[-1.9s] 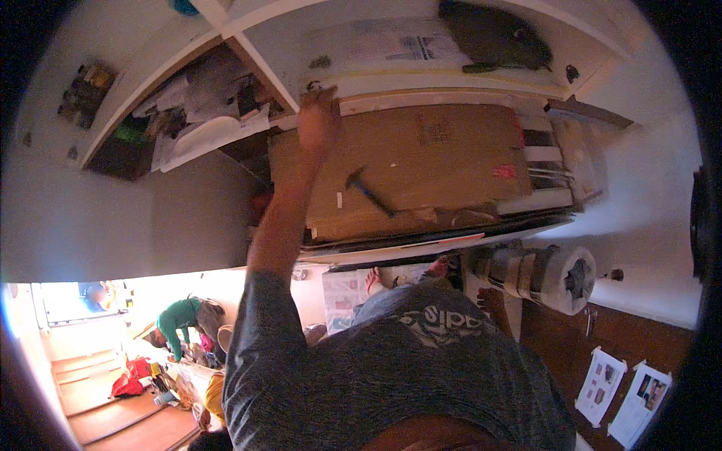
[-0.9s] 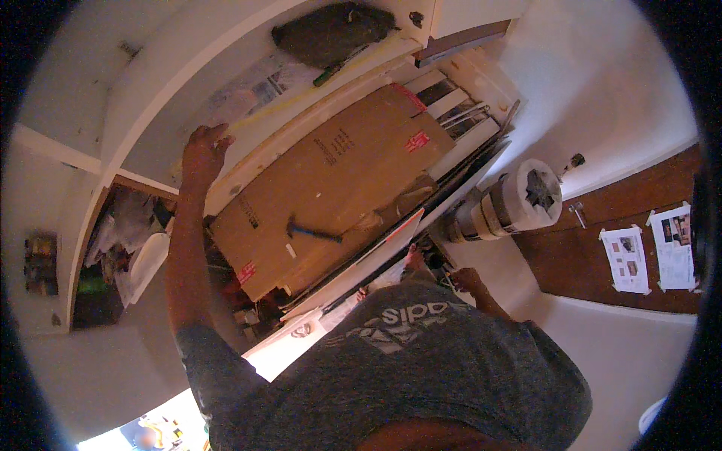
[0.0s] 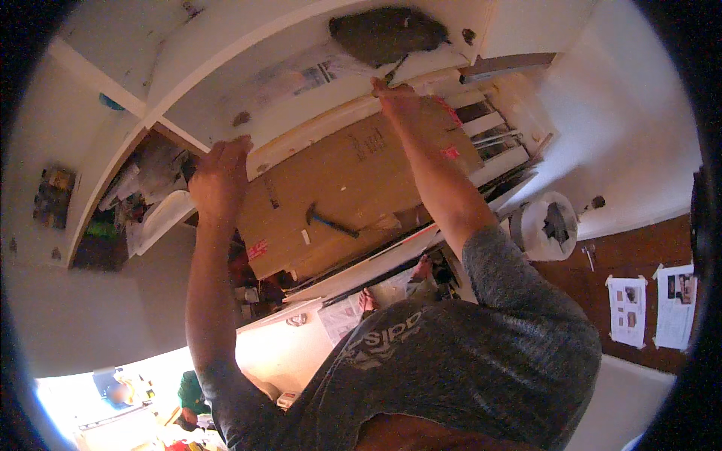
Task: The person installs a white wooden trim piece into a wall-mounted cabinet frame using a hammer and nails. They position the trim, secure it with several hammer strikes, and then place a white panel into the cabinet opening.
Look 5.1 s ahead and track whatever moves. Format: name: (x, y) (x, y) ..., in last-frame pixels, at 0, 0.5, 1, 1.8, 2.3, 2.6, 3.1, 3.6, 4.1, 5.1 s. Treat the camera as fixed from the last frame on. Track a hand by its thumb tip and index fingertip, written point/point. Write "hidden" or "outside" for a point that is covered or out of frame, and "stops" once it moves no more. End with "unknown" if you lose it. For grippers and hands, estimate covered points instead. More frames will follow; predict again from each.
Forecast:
long white trim strip: (336, 109) (312, 183) (313, 191) (313, 256) (307, 232) (298, 225) (284, 226) (296, 235) (310, 229) (304, 242)
green-handled screwdriver: (391, 74) (331, 82) (324, 81) stops
left hand: (243, 152)/(247, 142) (202, 259)/(202, 244) (227, 289)/(229, 272) (262, 310)/(264, 297) (232, 305)/(236, 296) (215, 298)/(217, 291) (204, 301)/(206, 292) (233, 313)/(229, 290) (255, 300)/(244, 284) (262, 284)/(264, 273)
right hand: (381, 85)/(394, 96) (320, 93)/(329, 103) (375, 187)/(356, 172) (355, 211)/(341, 222) (363, 183)/(348, 184) (357, 178)/(343, 175) (371, 158)/(355, 154) (356, 170)/(334, 164) (343, 192)/(319, 187) (385, 174)/(378, 175)

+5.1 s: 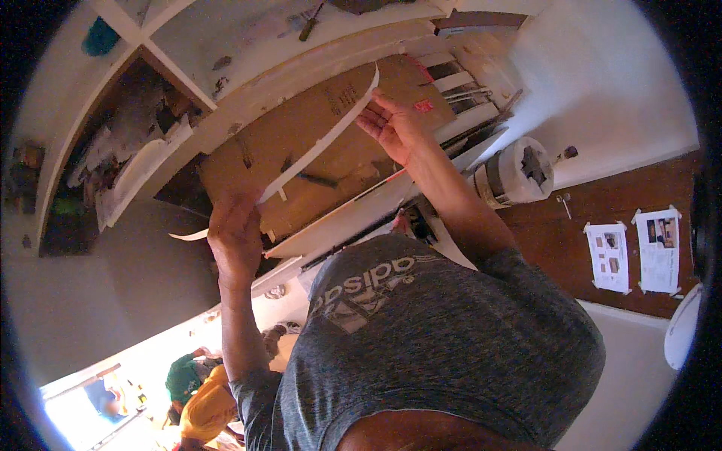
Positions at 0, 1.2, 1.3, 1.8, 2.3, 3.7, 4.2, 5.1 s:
long white trim strip: (296, 168) (359, 64) (362, 58) (373, 38) (378, 34) (374, 34) (378, 31) (380, 30)
left hand: (253, 211)/(257, 194) (315, 91)/(320, 82) (319, 85)/(321, 77) (324, 69)/(323, 59) (323, 68)/(321, 58) (314, 65)/(312, 56) stops
right hand: (378, 93)/(371, 95) (436, 36)/(433, 38) (436, 32)/(434, 35) (432, 25)/(431, 26) (435, 19)/(433, 23) (429, 22)/(430, 23) (434, 18)/(433, 19) (433, 15)/(431, 20)

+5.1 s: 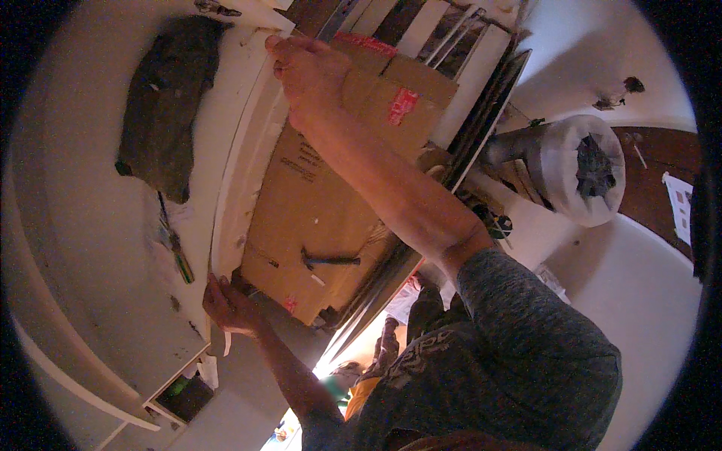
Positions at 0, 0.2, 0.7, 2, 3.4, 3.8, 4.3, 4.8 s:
long white trim strip: (227, 180) (221, 180) (201, 191) (223, 183) (228, 207) (224, 213) stops
left hand: (220, 283)/(210, 275) (219, 284)/(208, 277) (214, 287)/(205, 283) (217, 282)/(208, 276) (223, 271)/(212, 262) stops
right hand: (269, 42)/(279, 49) (264, 46)/(272, 53) (277, 78)/(273, 73) (264, 49)/(271, 56) (278, 42)/(290, 37) (261, 92)/(269, 94) (264, 89)/(271, 86) (272, 73)/(261, 62)

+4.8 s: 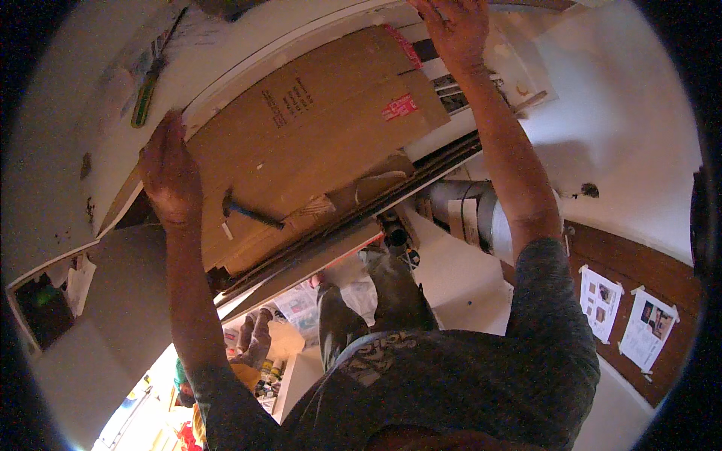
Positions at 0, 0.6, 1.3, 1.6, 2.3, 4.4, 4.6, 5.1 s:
long white trim strip: (254, 60) (263, 54) (253, 61) (248, 62) (248, 63) (195, 128) (197, 95) (199, 73)
left hand: (179, 137)/(180, 116) (173, 135)/(173, 118) (174, 135)/(173, 115) (173, 136)/(172, 117) (173, 135)/(173, 116) (168, 123)/(171, 102) (170, 123)/(167, 104) (158, 118)/(154, 100)
right hand: outside outside (380, 3)/outside outside (371, 8)/outside unknown

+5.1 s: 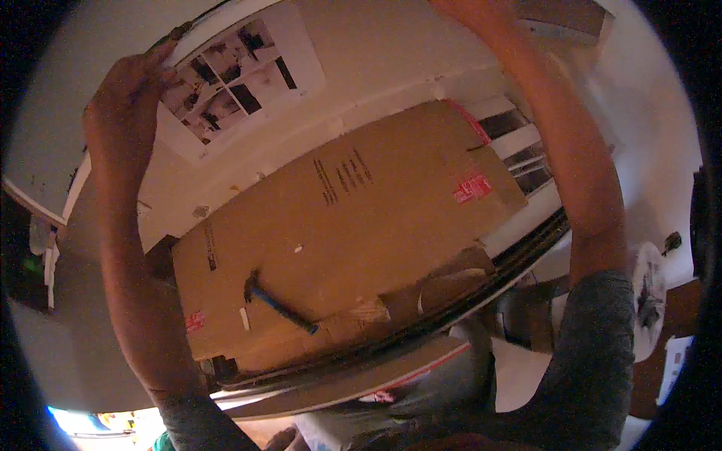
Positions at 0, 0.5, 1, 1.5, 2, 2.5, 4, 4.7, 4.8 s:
long white trim strip: (220, 21) (192, 17) (80, 175) (84, 137) (79, 130) (84, 149) (70, 178) (61, 198) (62, 197)
left hand: (161, 75)/(166, 51) (157, 44)/(161, 20) (165, 43)/(160, 26) (163, 46)/(165, 29) (175, 43)/(173, 26) (173, 46)/(178, 26) (132, 80)/(130, 65) (121, 94)/(114, 87) (123, 94)/(118, 87)
right hand: outside outside outside outside outside outside (265, 8)/outside (198, 31)/(207, 3) (205, 31)/(211, 3)

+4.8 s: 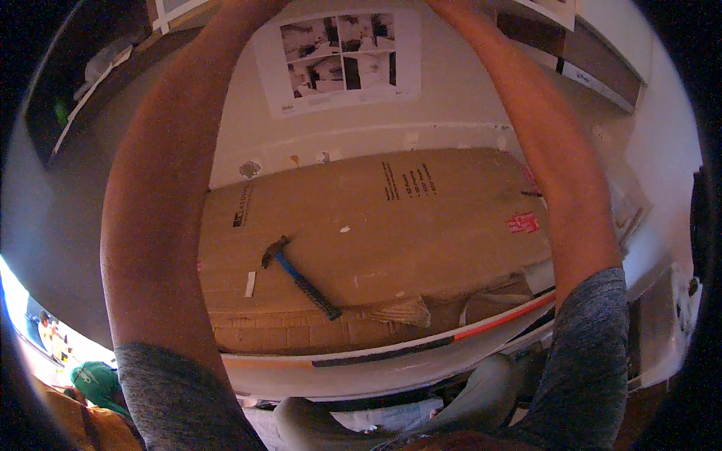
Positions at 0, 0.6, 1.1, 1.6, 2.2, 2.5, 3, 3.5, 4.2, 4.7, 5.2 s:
long white trim strip: (190, 7) (186, 6) (193, 12) (180, 9) (193, 5) (184, 19) outside stops
left hand: outside outside outside outside outside outside (203, 36)/(209, 6) (196, 56)/(202, 10) (279, 14)/outside (192, 32)/(190, 4) (182, 35)/(172, 22)

